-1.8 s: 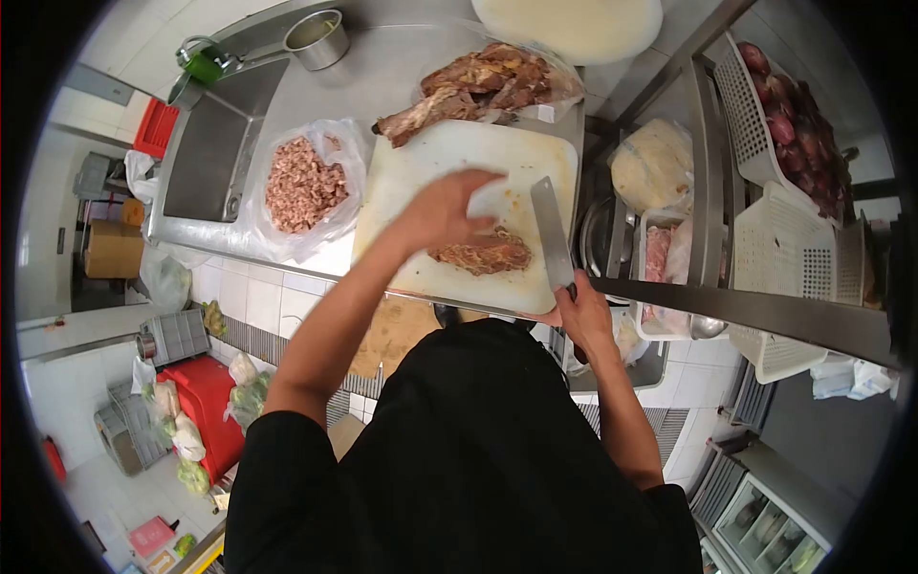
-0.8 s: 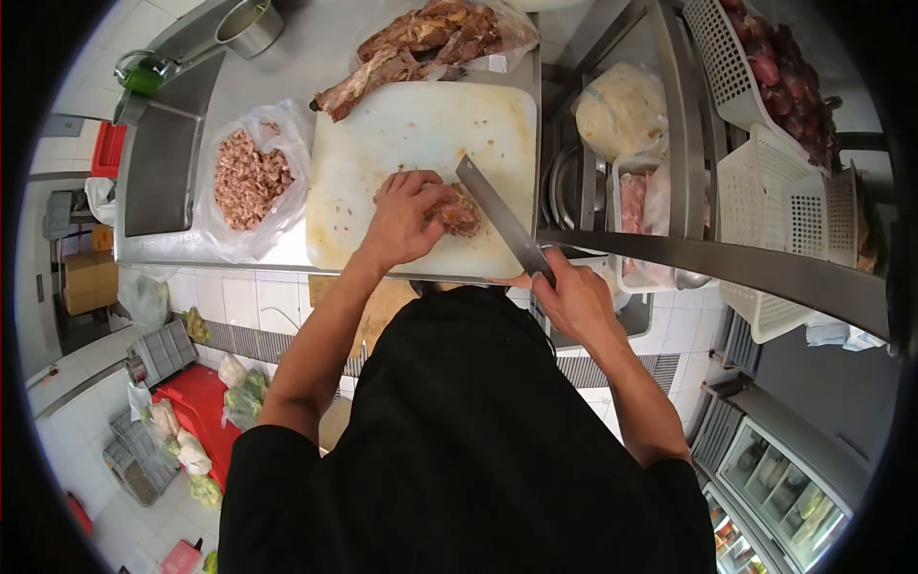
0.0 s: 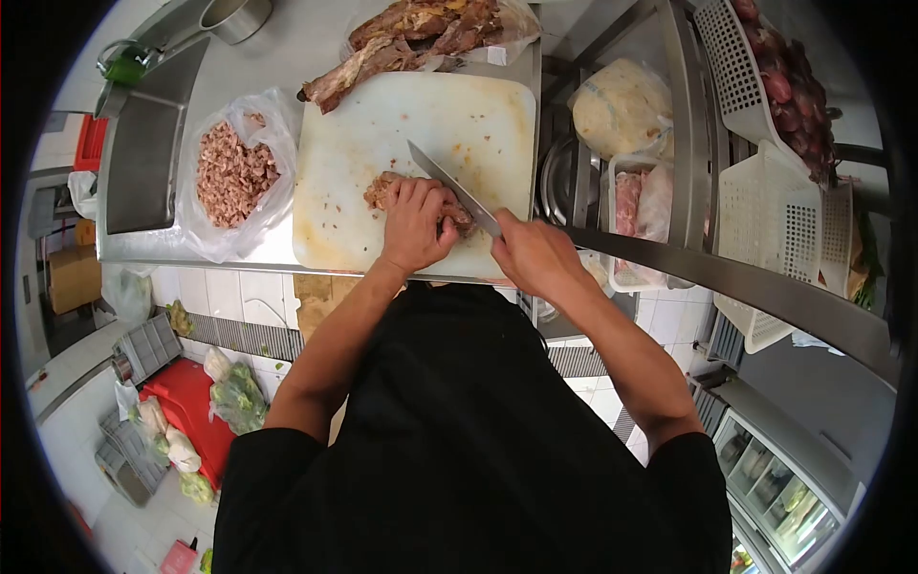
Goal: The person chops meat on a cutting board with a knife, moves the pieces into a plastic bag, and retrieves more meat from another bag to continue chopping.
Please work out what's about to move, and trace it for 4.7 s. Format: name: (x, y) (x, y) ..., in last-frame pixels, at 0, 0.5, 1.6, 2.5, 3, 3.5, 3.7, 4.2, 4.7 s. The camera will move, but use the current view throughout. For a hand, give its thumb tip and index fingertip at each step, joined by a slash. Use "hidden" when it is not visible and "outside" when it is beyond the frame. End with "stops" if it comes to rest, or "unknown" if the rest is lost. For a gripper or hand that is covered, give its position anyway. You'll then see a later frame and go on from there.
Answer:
steel cleaver knife: (458, 192) (483, 222) (439, 180) (471, 219) (473, 222) (482, 236) (484, 231) stops
right hand: (501, 237)/(509, 230) (533, 277)/(541, 271) (482, 222)/(489, 213) (521, 273)/(519, 265) (517, 272)/(518, 263) (524, 283)/(528, 273) (521, 272)/(529, 266) (529, 267)/(538, 260) (517, 269)/(522, 258)

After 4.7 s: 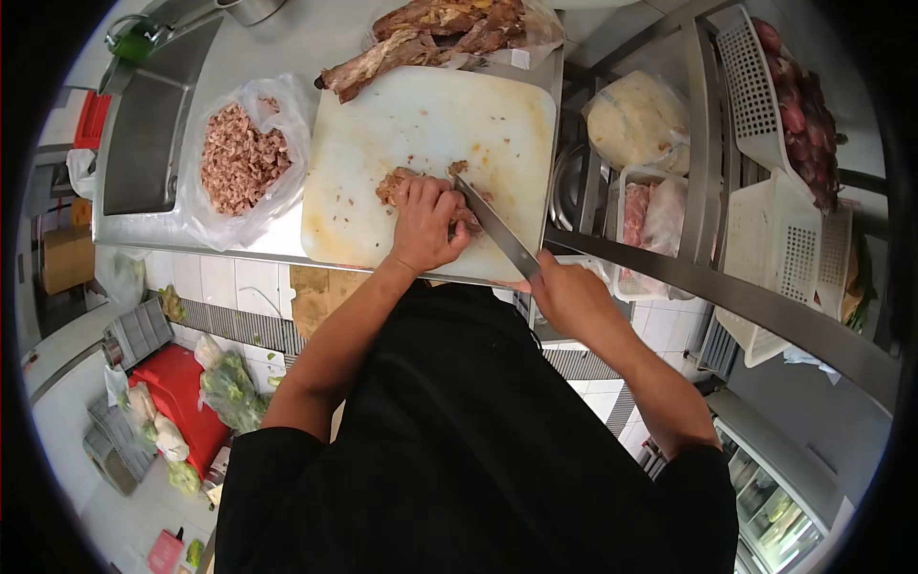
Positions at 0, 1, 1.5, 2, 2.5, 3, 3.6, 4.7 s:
steel cleaver knife: (498, 230) (506, 232) (505, 228) (475, 202) (487, 229) (483, 226) (480, 208) (440, 178)
right hand: (533, 275)/(538, 264) (548, 277)/(557, 271) (550, 273)/(560, 267) (517, 243)/(521, 233) (520, 275)/(524, 266) (520, 268)/(526, 261) (520, 248)/(528, 241) (485, 233)/(487, 229)

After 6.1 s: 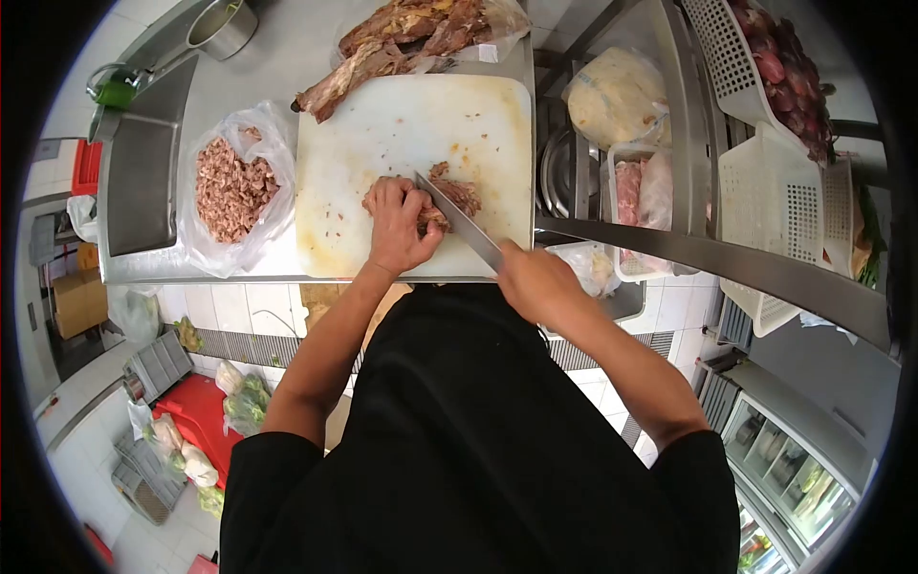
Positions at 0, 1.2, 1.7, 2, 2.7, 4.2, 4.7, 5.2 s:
steel cleaver knife: (462, 224) (439, 191) (433, 196) (420, 191) (464, 207) (441, 216) (445, 211) (418, 196)
left hand: (433, 221)/(423, 199) (427, 220)/(421, 195) (429, 221)/(420, 198) (429, 220)/(417, 200) (418, 221)/(414, 194) stops
right hand: (506, 269)/(510, 259) (478, 227)/(485, 219) (475, 236)/(479, 228) (467, 240)/(470, 235) (508, 253)/(520, 249) (483, 256)/(490, 250) (487, 254)/(493, 246) (458, 241)/(466, 234)

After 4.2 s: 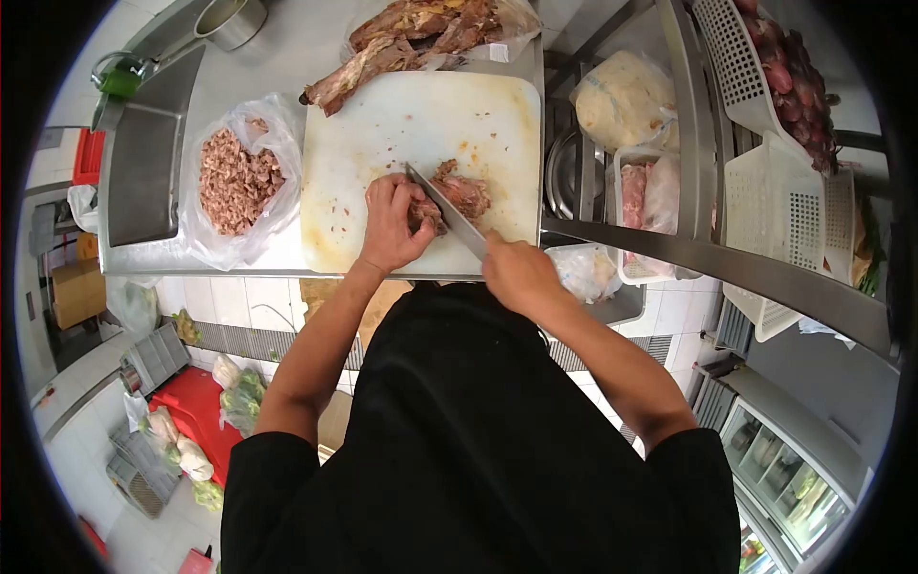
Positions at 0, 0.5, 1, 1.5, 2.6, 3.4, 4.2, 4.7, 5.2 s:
steel cleaver knife: (449, 214) (454, 208) (427, 193) (410, 177) (484, 216) (469, 212) (450, 163) (470, 213) (444, 196)
chunk of cooked meat: (415, 204) (414, 208) (413, 206) (413, 203) (432, 208) stops
right hand: (490, 255)/(497, 249) (495, 253)/(502, 245) (467, 239)/(474, 232) (448, 227)/(455, 217) (530, 263)/(541, 258) (509, 251)/(513, 242) (485, 218)/(494, 211) (512, 255)/(523, 250) (492, 245)/(496, 238)

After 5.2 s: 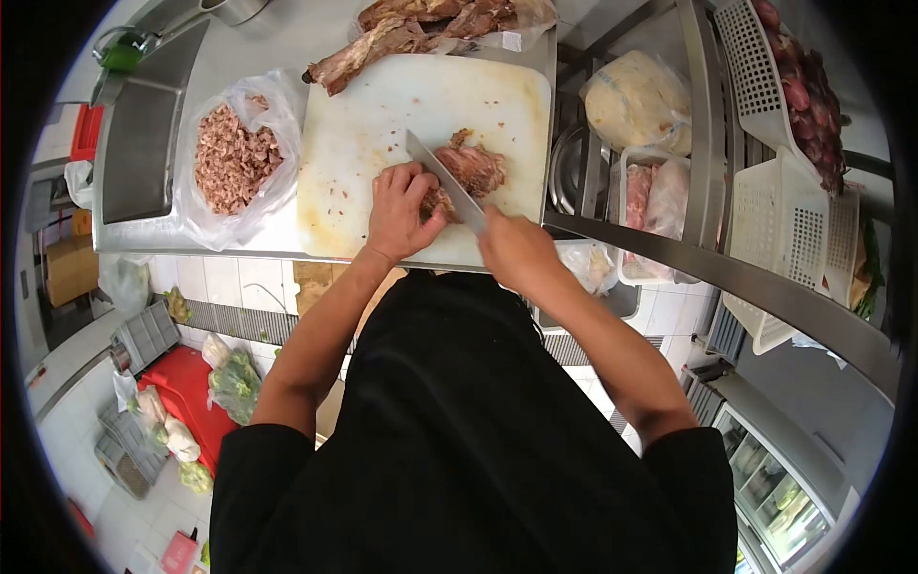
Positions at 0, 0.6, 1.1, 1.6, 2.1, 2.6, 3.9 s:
steel cleaver knife: (448, 184) (415, 155) (457, 193) (440, 182) (410, 151) (471, 213) (412, 158)
right hand: (494, 238)/(498, 230) (451, 204)/(461, 197) (497, 237)/(503, 232) (473, 229)/(484, 219) (448, 202)/(457, 192) (513, 257)/(524, 253) (447, 210)/(454, 205)

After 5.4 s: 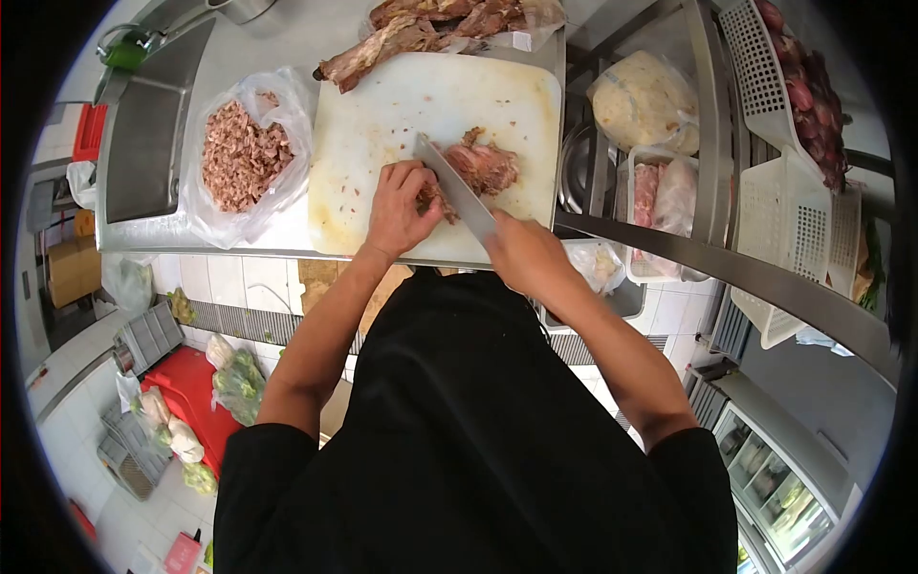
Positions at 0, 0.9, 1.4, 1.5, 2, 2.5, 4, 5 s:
steel cleaver knife: (458, 191) (455, 164) (433, 167) (430, 169) (409, 141) (476, 178) (525, 204) (456, 199)
chunk of cooked meat: (432, 192) (435, 191) (428, 190) (428, 190) (429, 186) (433, 176) (447, 179) (434, 184)
left hand: (435, 196)/(432, 176) (428, 201)/(427, 179) (430, 195)/(428, 176) (430, 195)/(427, 177) (436, 207)/(431, 185) (416, 196)/(414, 168) (426, 169)/(432, 162) (420, 188)/(416, 174)
right hand: (494, 230)/(499, 228) (486, 214)/(497, 212) (471, 215)/(478, 211) (478, 219)/(482, 213) (443, 187)/(453, 182) (509, 234)/(521, 231) (544, 259)/(552, 257) (493, 248)/(501, 242)

